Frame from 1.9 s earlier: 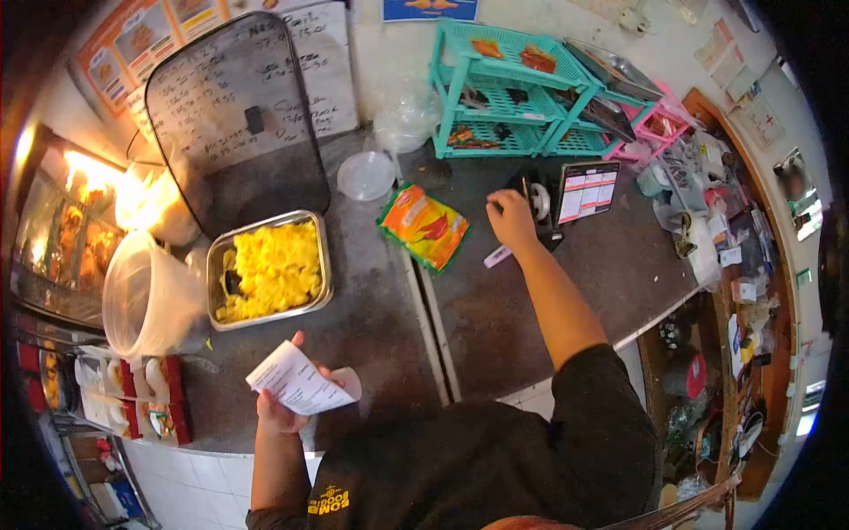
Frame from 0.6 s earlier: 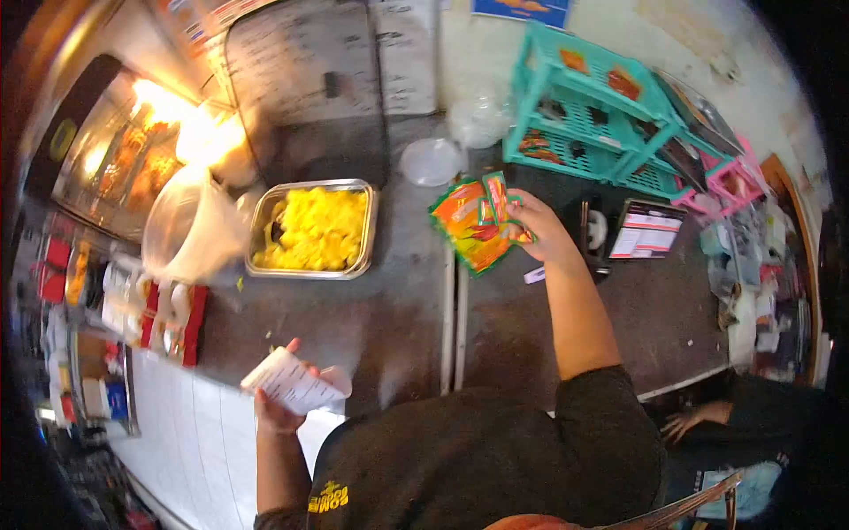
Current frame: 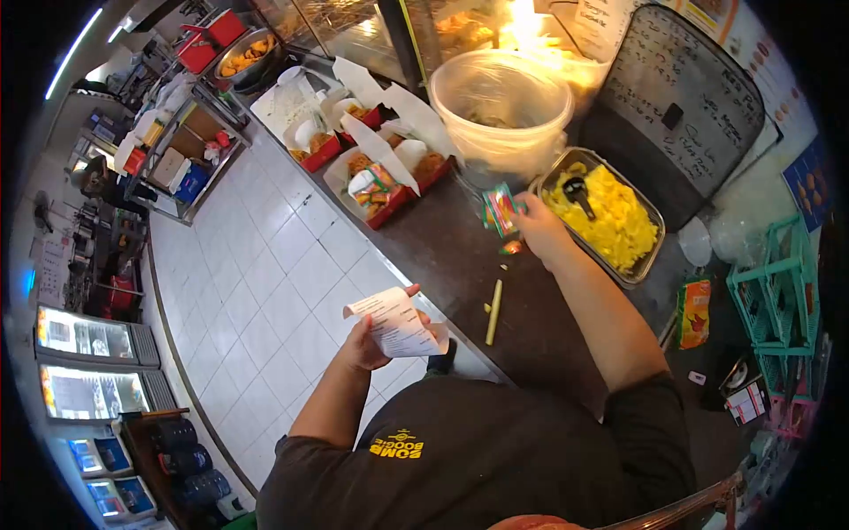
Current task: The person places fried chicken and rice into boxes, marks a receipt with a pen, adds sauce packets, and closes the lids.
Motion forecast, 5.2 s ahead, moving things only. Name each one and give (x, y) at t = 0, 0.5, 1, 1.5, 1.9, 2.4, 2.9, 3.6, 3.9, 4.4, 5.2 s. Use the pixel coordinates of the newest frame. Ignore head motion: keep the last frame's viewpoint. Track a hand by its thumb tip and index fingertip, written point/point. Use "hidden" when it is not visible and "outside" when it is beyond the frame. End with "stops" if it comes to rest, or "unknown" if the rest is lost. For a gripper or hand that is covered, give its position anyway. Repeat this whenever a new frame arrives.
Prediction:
white paper receipt: (395, 325) (302, 274) (378, 264) (612, 350) (614, 350) (591, 353) (438, 334) (394, 257) (513, 308) (661, 428) (654, 434)
bunch of green-orange sauce packets: (501, 216) (413, 158) hidden hidden hidden hidden hidden hidden hidden hidden hidden
green-orange sauce packet: hidden hidden hidden hidden (749, 290) (758, 302) (530, 271) (386, 125) hidden hidden hidden
yellow pen: (494, 313) (494, 313) (494, 313) (494, 313) (494, 313) (494, 313) (494, 313) (510, 303) (535, 376) (609, 496) (641, 490)
left hand: (362, 316)/(416, 290) (271, 267)/(321, 253) (348, 253)/(400, 244) (605, 336)/(613, 320) (608, 340)/(604, 315) (580, 347)/(585, 321) (416, 319)/(461, 307) (369, 234)/(426, 238) (509, 287)/(545, 294) (693, 402)/(695, 401) (636, 445)/(664, 417)
right hand: (511, 217)/(510, 205) (414, 154)/(413, 149) (528, 234)/(524, 215) (745, 334)/(746, 330) (742, 297)/(746, 293) (754, 304)/(751, 309) (537, 256)/(529, 267) (502, 311)/(517, 312) (543, 328)/(543, 324) (630, 469)/(625, 463) (661, 480)/(657, 471)

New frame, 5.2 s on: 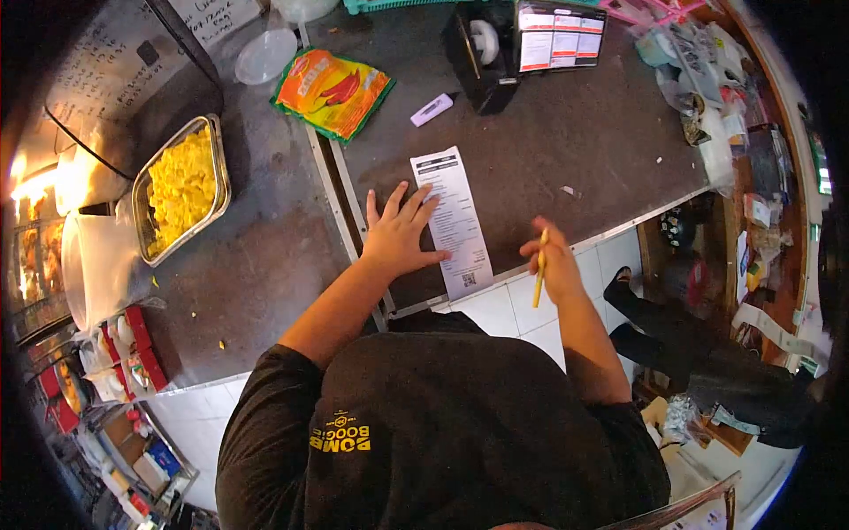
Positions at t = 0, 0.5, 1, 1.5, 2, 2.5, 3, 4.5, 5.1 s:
yellow pen: (540, 268) (515, 229) (480, 248) (518, 226) (495, 254) (476, 178) (449, 147) stops
lilac highlighter: (432, 110) (432, 110) (432, 110) (432, 110) (432, 110) (432, 110) (438, 107) (489, 245) (475, 237)
right hand: (545, 237)/(530, 231) (475, 214)/(470, 211) (451, 238)/(455, 235) (486, 215)/(489, 212) (470, 240)/(474, 240) (486, 150)/(471, 127) (445, 116)/(443, 104) (473, 242)/(478, 234) (458, 233)/(463, 224)

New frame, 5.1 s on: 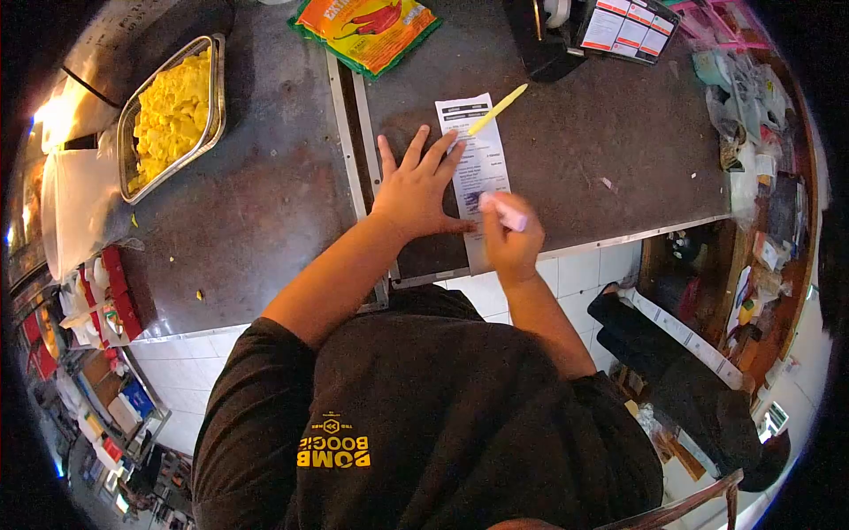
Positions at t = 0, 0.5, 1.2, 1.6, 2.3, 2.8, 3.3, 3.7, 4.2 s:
lilac highlighter: (504, 212) (507, 188) (508, 116) stops
red-white chicken and rice box: (117, 321) (117, 321) (117, 321) (117, 321) (145, 303) (123, 309) (157, 284) (140, 294) (149, 286)
right hand: (488, 204)/(494, 195) (485, 184)/(492, 177) (489, 177)/(495, 142) (173, 267)/(162, 251) (161, 300)/(171, 282) (135, 286)/(120, 270) (163, 274)/(181, 243) (137, 251)/(153, 257) (154, 269)/(169, 257)

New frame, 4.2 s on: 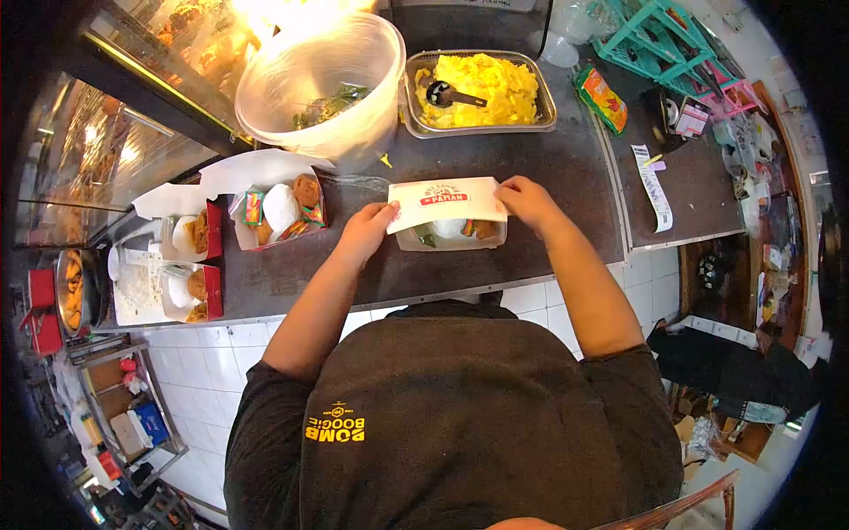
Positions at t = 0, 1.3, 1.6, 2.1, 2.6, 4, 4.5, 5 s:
red-white chicken and rice box: (450, 215) (532, 192) (575, 180) (576, 190) (581, 177) (591, 166) (584, 167) (645, 179)
left hand: (396, 203)/(393, 209) (534, 229)/(550, 193) (581, 208)/(593, 185) (555, 207)/(552, 192) (597, 206)/(606, 187) (618, 191)/(623, 178) (616, 197)/(622, 173) (668, 204)/(668, 153)
right hand: (496, 192)/(498, 192) (557, 228)/(558, 193) (604, 208)/(602, 189) (611, 220)/(606, 192) (683, 135)/(688, 135) (649, 180)/(644, 166) (624, 188)/(634, 162) (677, 184)/(666, 181)

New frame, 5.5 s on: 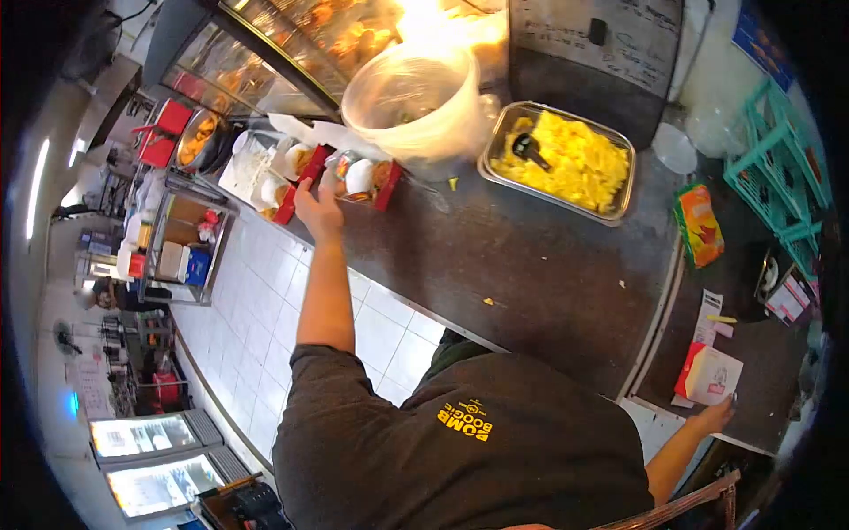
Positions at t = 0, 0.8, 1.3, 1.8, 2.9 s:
red-white chicken and rice box: (362, 179) (387, 217) (372, 211) (364, 211) (387, 221)
left hand: (323, 185)/(308, 179) (349, 222)/(353, 212) (352, 202)/(352, 194) (327, 197)/(319, 169) (348, 197)/(355, 194)
right hand: (730, 392)/(730, 396) (405, 242)/(416, 235) (380, 193)/(388, 172) (389, 249)/(386, 224) (411, 215)/(421, 222)

